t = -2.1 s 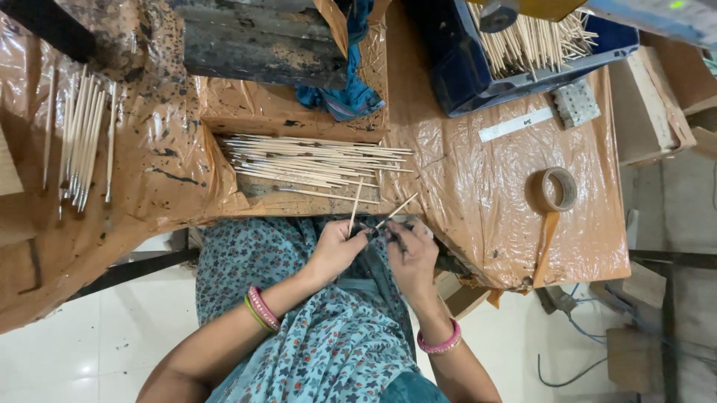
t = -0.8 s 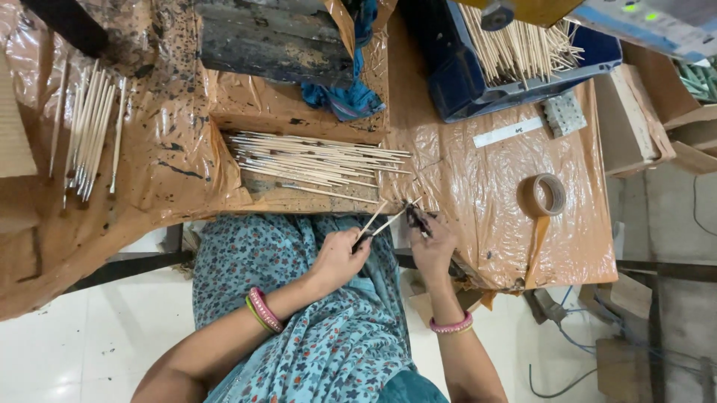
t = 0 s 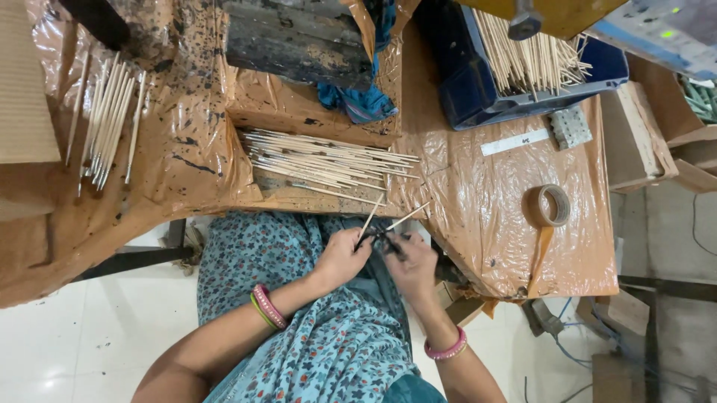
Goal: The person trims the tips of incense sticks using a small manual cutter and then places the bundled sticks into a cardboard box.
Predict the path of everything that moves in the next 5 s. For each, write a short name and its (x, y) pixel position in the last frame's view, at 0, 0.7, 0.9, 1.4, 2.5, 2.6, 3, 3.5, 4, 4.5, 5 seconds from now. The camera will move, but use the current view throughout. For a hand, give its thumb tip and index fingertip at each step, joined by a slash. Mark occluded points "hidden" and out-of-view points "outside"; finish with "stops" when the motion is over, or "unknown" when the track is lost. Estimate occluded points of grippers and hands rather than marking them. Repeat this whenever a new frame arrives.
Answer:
small black cutter: (390, 241) (423, 212) (449, 197) (448, 211) (417, 218) (406, 225) (385, 239) (407, 217) (385, 239) (418, 194) (357, 196)
bunch of thin wooden sticks: (369, 222) (381, 223) (391, 245) (341, 189) (363, 216) (363, 215) (376, 223) (377, 224) (375, 221) (386, 238) (320, 224)
left hand: (370, 240)/(368, 244) (372, 243)/(364, 248) (378, 259)/(372, 258) (327, 199)/(322, 195) (356, 240)/(354, 246) (358, 240)/(355, 246) (361, 239)/(359, 240) (361, 240)/(357, 242) (359, 239)/(356, 241) (372, 257)/(369, 254) (324, 250)/(326, 243)
right hand: (392, 248)/(392, 232) (423, 221)/(422, 209) (443, 200)/(442, 195) (445, 215)/(446, 207) (420, 226)/(418, 214) (406, 227)/(408, 214) (390, 241)/(391, 223) (401, 229)/(399, 214) (384, 245)/(382, 229) (410, 196)/(409, 191) (362, 205)/(354, 189)

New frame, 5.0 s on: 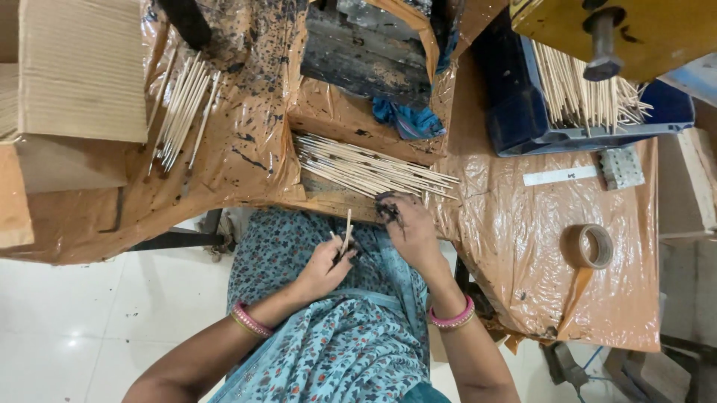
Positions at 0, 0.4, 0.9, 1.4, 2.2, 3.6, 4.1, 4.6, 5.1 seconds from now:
small black cutter: (388, 208) (374, 208) (385, 222) (432, 234) (426, 250) (427, 254) (438, 249) (456, 238) (429, 255)
bunch of thin wooden sticks: (347, 232) (331, 169) (337, 179) (365, 208) (387, 226) (395, 228) (393, 231) (408, 242) (414, 248)
left hand: (349, 258)/(352, 252) (303, 187)/(300, 185) (308, 188)/(305, 182) (342, 221)/(333, 209) (386, 254)/(388, 264) (391, 257)/(387, 267) (390, 258)/(388, 270) (394, 262)/(395, 261) (396, 262)/(390, 264)
right hand: (391, 218)/(386, 202) (385, 222)/(373, 204) (392, 242)/(381, 225) (439, 247)/(434, 231) (425, 255)/(428, 242) (424, 261)/(425, 245) (439, 257)/(437, 241) (451, 249)/(454, 235) (427, 267)/(427, 251)

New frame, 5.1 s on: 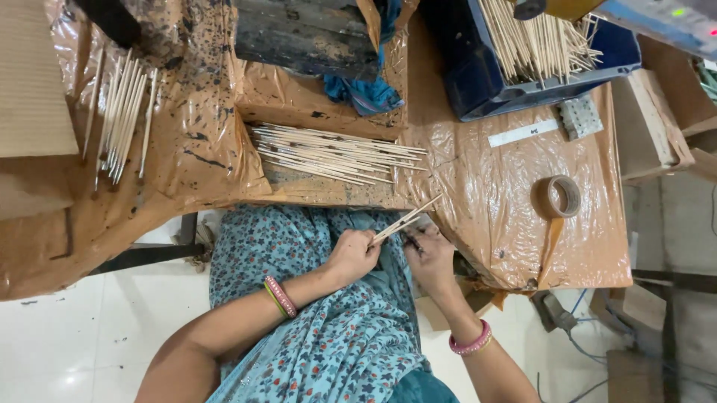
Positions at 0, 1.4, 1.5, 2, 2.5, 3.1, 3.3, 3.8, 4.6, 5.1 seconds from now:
small black cutter: (410, 232) (412, 231) (449, 208) (453, 167) (443, 191) (425, 210) (432, 207) (420, 224) (406, 235) (430, 212)
bunch of thin wooden sticks: (395, 226) (366, 212) (371, 218) (381, 225) (337, 164) (373, 186) (375, 203) (373, 208) (379, 212) (380, 208)
left hand: (379, 243)/(373, 246) (367, 242)/(370, 250) (369, 249)/(372, 259) (374, 245)/(374, 245) (309, 173)/(306, 163) (372, 212)/(370, 213) (380, 233)/(383, 235) (380, 234)/(375, 244) (382, 234)/(382, 233) (382, 232)/(384, 230)
right hand: (410, 243)/(408, 228) (407, 242)/(407, 225) (443, 215)/(446, 200) (442, 178)/(450, 170) (438, 198)/(441, 190) (416, 216)/(419, 204) (426, 211)/(426, 201) (419, 233)/(419, 216) (411, 239)/(408, 222) (424, 225)/(424, 209)

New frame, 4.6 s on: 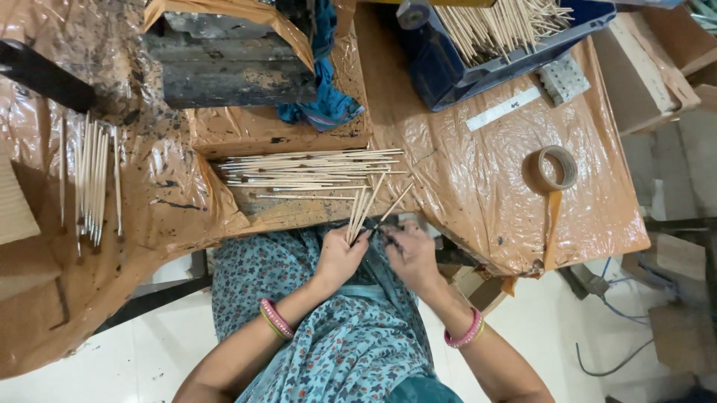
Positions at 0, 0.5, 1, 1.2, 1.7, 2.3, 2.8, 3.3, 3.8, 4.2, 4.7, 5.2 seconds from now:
small black cutter: (389, 233) (410, 204) (389, 229) (410, 202) (392, 219) (408, 201) (411, 159) (416, 190) (411, 212) (406, 212) (397, 233) (415, 201)
bunch of thin wooden sticks: (360, 214) (359, 210) (375, 215) (377, 214) (360, 210) (357, 207) (349, 230) (298, 190) (354, 219) (345, 214) (359, 214) (354, 209)
left hand: (367, 236)/(367, 235) (365, 234)/(368, 231) (369, 231)/(363, 237) (370, 231)/(363, 239) (366, 231)/(364, 233) (363, 235)/(366, 234) (340, 237)/(337, 232) (277, 206)/(262, 194) (356, 246)/(356, 242) (362, 242)/(363, 247) (363, 242)/(363, 240) (365, 237)/(367, 236)
right hand: (395, 236)/(389, 219) (406, 219)/(403, 203) (397, 235)/(392, 227) (405, 214)/(401, 198) (396, 225)/(391, 209) (409, 211)/(406, 207) (409, 162)/(409, 157) (412, 195)/(411, 187) (408, 220)/(408, 205) (406, 219)/(405, 204) (398, 236)/(395, 220) (414, 216)/(408, 200)

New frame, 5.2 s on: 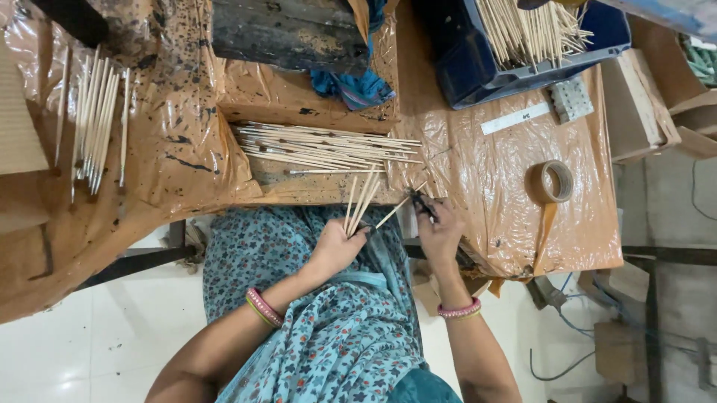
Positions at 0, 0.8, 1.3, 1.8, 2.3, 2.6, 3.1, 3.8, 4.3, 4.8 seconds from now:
small black cutter: (422, 205) (394, 229) (428, 197) (455, 168) (454, 176) (436, 192) (403, 200) (395, 199) (401, 200) (410, 193)
bunch of thin wooden sticks: (360, 203) (371, 202) (387, 214) (375, 209) (336, 165) (333, 177) (327, 170) (304, 149) (303, 170) (300, 169)
left hand: (366, 232)/(368, 232) (367, 229)/(368, 226) (370, 232)/(364, 235) (369, 240)/(369, 240) (317, 182)/(301, 181) (306, 196)/(294, 186) (313, 194)/(295, 183) (272, 165)/(265, 162) (262, 162)/(250, 160) (316, 205)/(324, 207)
right hand: (420, 219)/(416, 202) (404, 228)/(402, 214) (431, 205)/(431, 199) (447, 169)/(447, 168) (450, 181)/(451, 174) (434, 199)/(436, 192) (401, 205)/(402, 194) (391, 205)/(393, 193) (397, 204)/(399, 194) (405, 198)/(406, 187)

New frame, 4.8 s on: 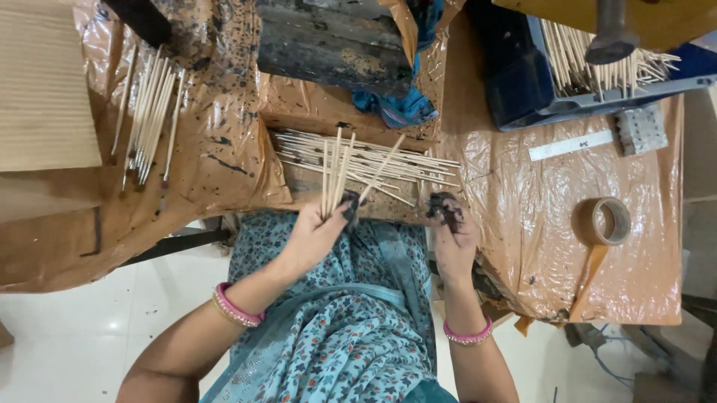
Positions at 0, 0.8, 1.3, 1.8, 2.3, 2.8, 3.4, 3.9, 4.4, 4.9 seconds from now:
small black cutter: (444, 209) (433, 243) (441, 239) (454, 222) (423, 245) (505, 236) (489, 276) (422, 245) (433, 237) (474, 206)
bunch of thin wooden sticks: (335, 176) (389, 213) (416, 234) (422, 238) (404, 222) (458, 224) (466, 256) (390, 234) (386, 242) (379, 254)
left hand: (347, 213)/(355, 215) (395, 244)/(394, 251) (403, 250)/(391, 254) (405, 250)/(395, 251) (402, 247)/(403, 238) (441, 255)/(439, 248) (445, 283)/(450, 276) (384, 251)/(374, 255) (383, 255)/(373, 258) (379, 268)/(376, 265)
right hand: (438, 214)/(440, 203) (437, 250)/(436, 232) (434, 249)/(434, 253) (450, 234)/(450, 215) (427, 253)/(425, 238) (497, 243)/(497, 227) (483, 280)/(487, 275) (424, 253)/(428, 236) (420, 255)/(427, 234) (468, 211)/(473, 204)

